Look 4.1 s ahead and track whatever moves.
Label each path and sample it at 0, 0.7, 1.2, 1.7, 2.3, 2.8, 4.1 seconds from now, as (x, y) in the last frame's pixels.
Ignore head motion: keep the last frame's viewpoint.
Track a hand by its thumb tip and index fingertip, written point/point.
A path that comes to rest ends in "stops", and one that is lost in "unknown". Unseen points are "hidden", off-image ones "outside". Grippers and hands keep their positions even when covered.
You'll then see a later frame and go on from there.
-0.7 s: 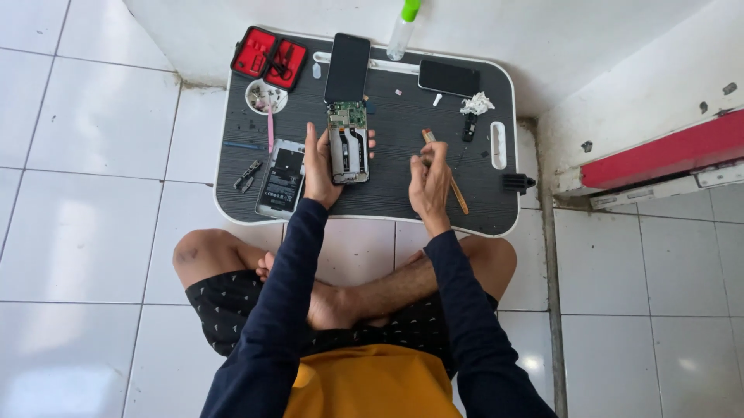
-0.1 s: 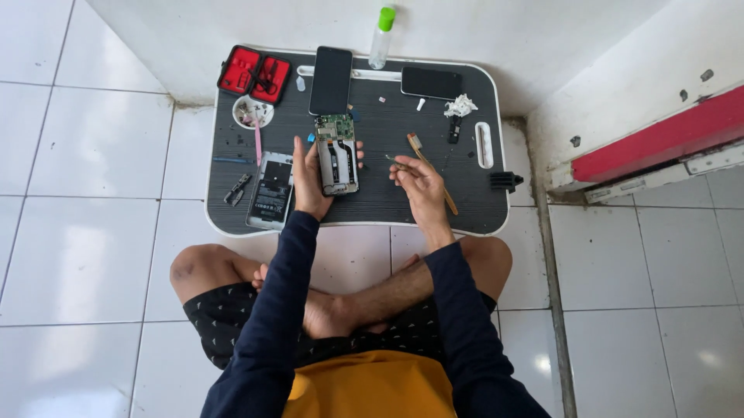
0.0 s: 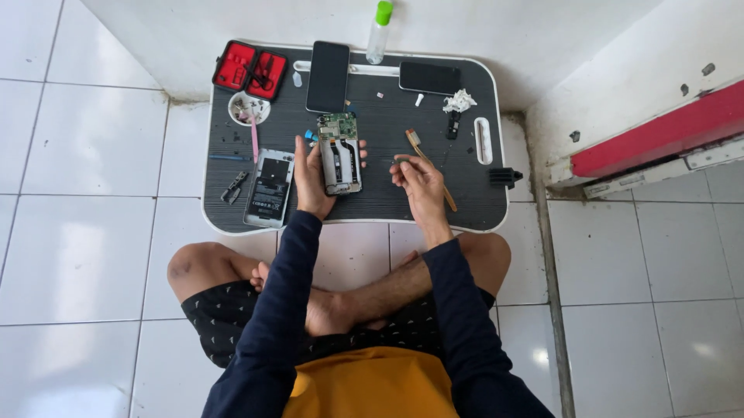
opened smartphone chassis with exposed motherboard: (339, 152) (340, 153) (337, 152) (336, 153) (333, 152) (334, 153) (359, 148)
small green circuit board: (398, 161) (393, 172) (361, 198) (347, 193) (345, 190) (344, 190) (362, 185)
left hand: (297, 137)/(340, 126) (300, 137)/(338, 127) (297, 137)/(335, 126) (294, 140)/(333, 128) (296, 141)/(333, 128) (298, 140)/(336, 127) (355, 191)/(348, 152)
right hand: (401, 165)/(396, 155) (399, 168)/(398, 160) (371, 200)/(381, 189) (355, 196)/(361, 191) (354, 192)/(360, 190) (354, 191)/(362, 186) (371, 188)/(369, 183)

